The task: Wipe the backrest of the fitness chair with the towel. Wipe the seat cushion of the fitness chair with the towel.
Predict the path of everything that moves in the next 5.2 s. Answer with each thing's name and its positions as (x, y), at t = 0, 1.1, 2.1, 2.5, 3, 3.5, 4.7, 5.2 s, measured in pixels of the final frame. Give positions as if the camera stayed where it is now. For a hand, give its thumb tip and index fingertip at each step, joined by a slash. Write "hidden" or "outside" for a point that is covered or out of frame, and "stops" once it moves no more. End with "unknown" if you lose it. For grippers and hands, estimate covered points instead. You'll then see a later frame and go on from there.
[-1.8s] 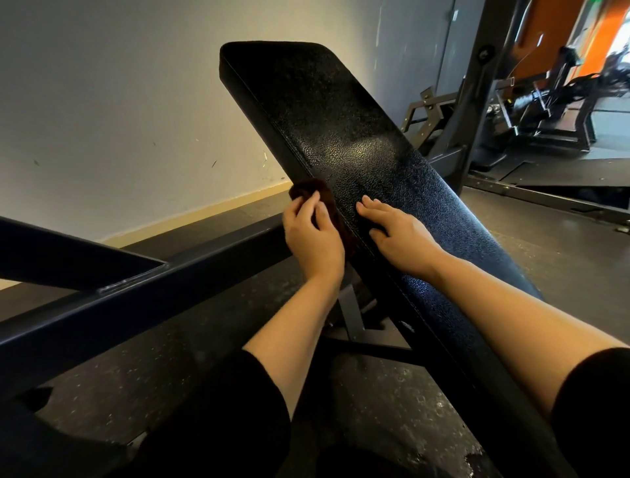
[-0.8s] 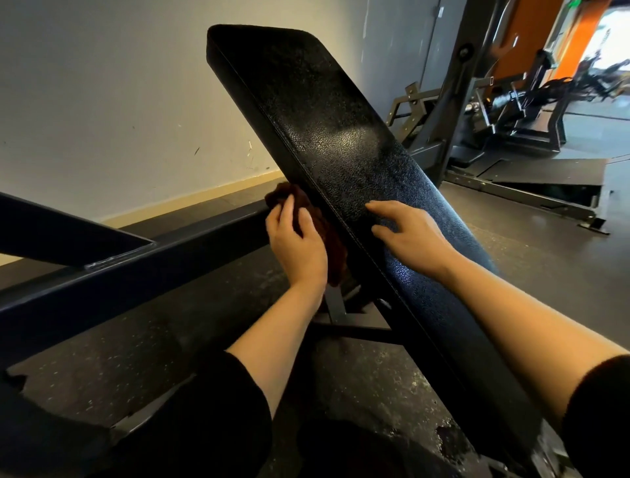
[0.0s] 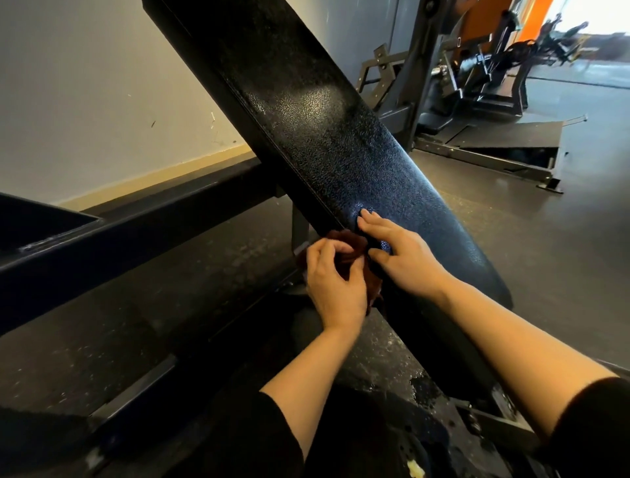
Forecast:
reddish-brown towel: (346, 252) (378, 350) (412, 327) (401, 325) (459, 388) (448, 389) outside outside
left hand: (359, 261)/(351, 253) (362, 294)/(354, 292) (409, 327)/(397, 308) (412, 338)/(402, 320) (471, 401)/(459, 381) (444, 397)/(441, 380) outside outside
right hand: (372, 252)/(358, 215) (399, 281)/(381, 245) (439, 323)/(416, 290) (467, 368)/(444, 326) (482, 388)/(454, 338) (490, 391)/(454, 340) outside outside

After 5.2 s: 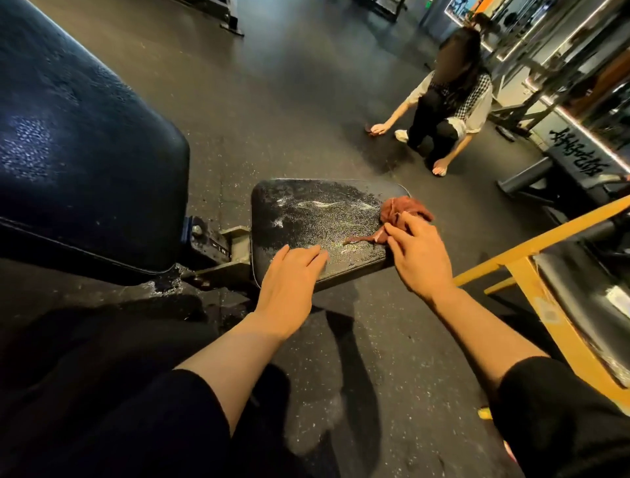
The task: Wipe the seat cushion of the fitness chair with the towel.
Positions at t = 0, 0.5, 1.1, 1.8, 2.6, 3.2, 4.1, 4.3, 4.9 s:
reddish-brown towel: (399, 212) (386, 202) (352, 205) (320, 200) (286, 219) (271, 200) (268, 200) (264, 196) (268, 192)
left hand: (298, 298)/(320, 259) (287, 282)/(294, 247) (290, 267)/(273, 227) (285, 271)/(258, 231) (252, 267)/(240, 238) (256, 274)/(235, 238) (248, 264)/(237, 240) (255, 263)/(243, 235) (260, 263)/(249, 240)
right hand: (390, 241)/(390, 230) (367, 207)/(371, 191) (323, 228)/(324, 214) (290, 209)/(295, 186) (258, 249)/(258, 225) (248, 210)/(247, 190) (245, 215)/(244, 194) (239, 207)/(241, 193) (248, 208)/(254, 189)

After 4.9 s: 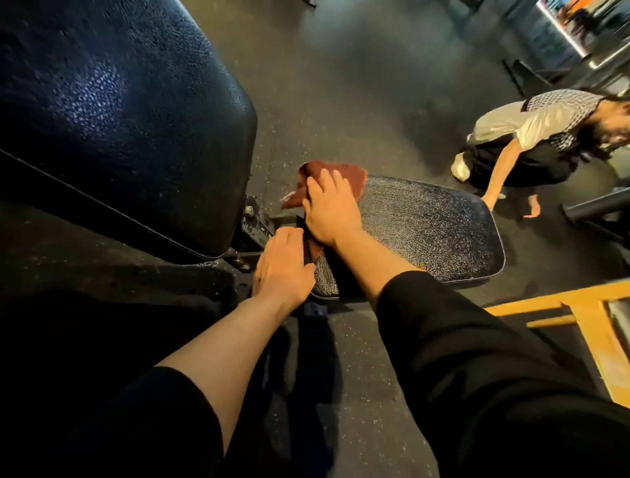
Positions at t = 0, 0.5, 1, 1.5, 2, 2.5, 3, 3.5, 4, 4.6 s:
reddish-brown towel: (330, 182) (441, 211) (310, 210) (393, 237) (315, 239) (327, 190) (326, 186) (329, 189) (441, 207) (321, 194)
left hand: (311, 260)/(303, 233) (347, 279)/(342, 238) (302, 274)/(298, 247) (299, 280)/(298, 252) (286, 270)/(287, 240) (298, 256)/(301, 223) (316, 253)/(313, 230) (330, 257)/(319, 225) (342, 265)/(335, 232) (315, 258)/(311, 237)
right hand: (306, 196)/(315, 176) (426, 221)/(437, 206) (300, 246)/(296, 215) (366, 269)/(371, 247) (303, 298)/(295, 270) (317, 201)/(323, 180) (319, 197)/(322, 176) (315, 195)/(317, 173) (441, 209)/(451, 201) (313, 197)/(313, 179)

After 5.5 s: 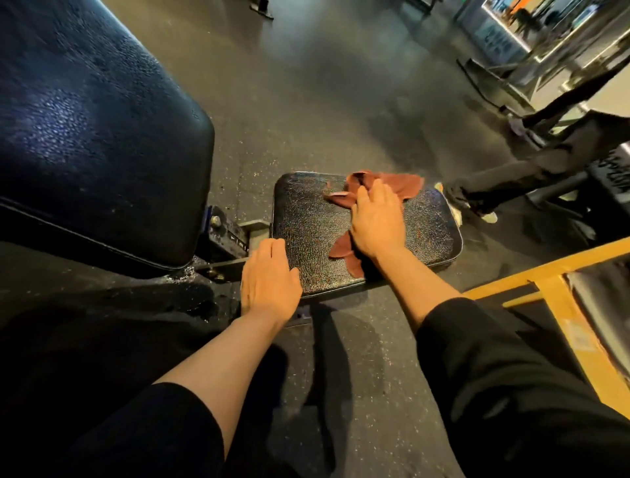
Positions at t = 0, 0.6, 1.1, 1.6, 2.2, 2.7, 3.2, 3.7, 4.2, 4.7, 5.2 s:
reddish-brown towel: (372, 195) (347, 197) (329, 224) (423, 228) (426, 258) (437, 272) (356, 311) (318, 331) (326, 250) (292, 240) (281, 234)
left hand: (293, 264)/(280, 236) (310, 271)/(298, 239) (272, 275)/(275, 250) (298, 294)/(298, 259) (318, 300)/(327, 262) (326, 314)/(344, 271) (307, 302)/(333, 265) (258, 302)/(285, 259) (251, 300)/(267, 259) (267, 300)/(278, 258) (285, 273)/(286, 254)
right hand: (359, 203)/(366, 189) (351, 193)/(354, 187) (314, 261)/(321, 243) (407, 243)/(432, 226) (414, 286)/(419, 272) (428, 290)/(430, 277) (368, 316)/(366, 304) (333, 318)/(331, 307) (311, 273)/(328, 247) (285, 279)/(289, 244) (277, 248)/(276, 221)

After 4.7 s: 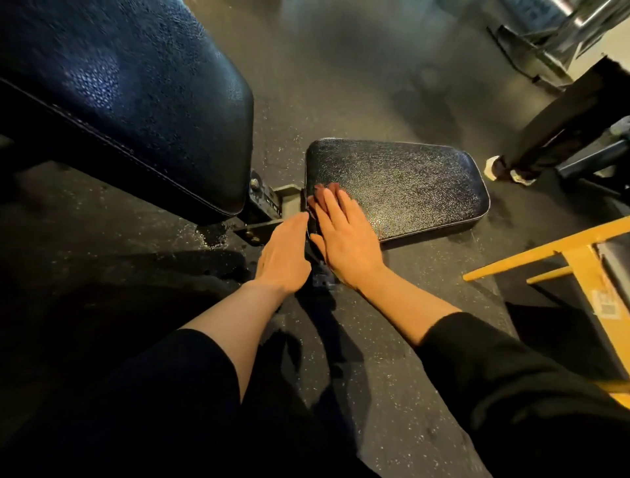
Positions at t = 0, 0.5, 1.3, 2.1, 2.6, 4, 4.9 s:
reddish-brown towel: (325, 199) (314, 194) (336, 161) (474, 166) outside (479, 168) (492, 183)
left hand: (303, 252)/(312, 215) (320, 226)/(320, 210) (316, 209)/(313, 177) (458, 158)/(454, 124) (613, 71)/(596, 66) (476, 197)/(468, 159) (476, 195)/(471, 157)
right hand: (318, 234)/(322, 203) (311, 206)/(309, 182) (324, 174)/(327, 152) (486, 185)/(472, 158) outside (485, 182)/(477, 167) (497, 203)/(488, 182)

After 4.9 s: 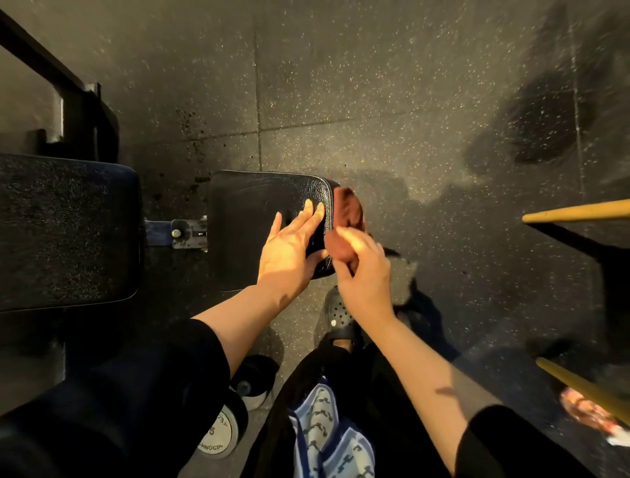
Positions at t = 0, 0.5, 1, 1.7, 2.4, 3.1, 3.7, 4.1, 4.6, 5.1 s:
reddish-brown towel: (345, 229) (352, 222) (312, 162) (292, 164) (292, 157) (285, 164) (329, 157) (314, 163) stops
left hand: (323, 247)/(320, 198) (326, 247)/(318, 199) (310, 191)/(276, 174) (310, 189)/(269, 169) (295, 181)/(267, 184) (328, 187)/(293, 187) (374, 192)/(319, 197) (378, 199)/(319, 197) (376, 200)/(317, 194) (406, 204)/(362, 217)
right hand: (339, 260)/(339, 229) (351, 223)/(352, 197) (317, 169)/(302, 147) (298, 168)/(278, 164) (315, 164)/(286, 165) (298, 168)/(277, 170) (325, 154)/(311, 155) (335, 169)/(319, 169) (313, 166)/(305, 161) (343, 170)/(338, 172)

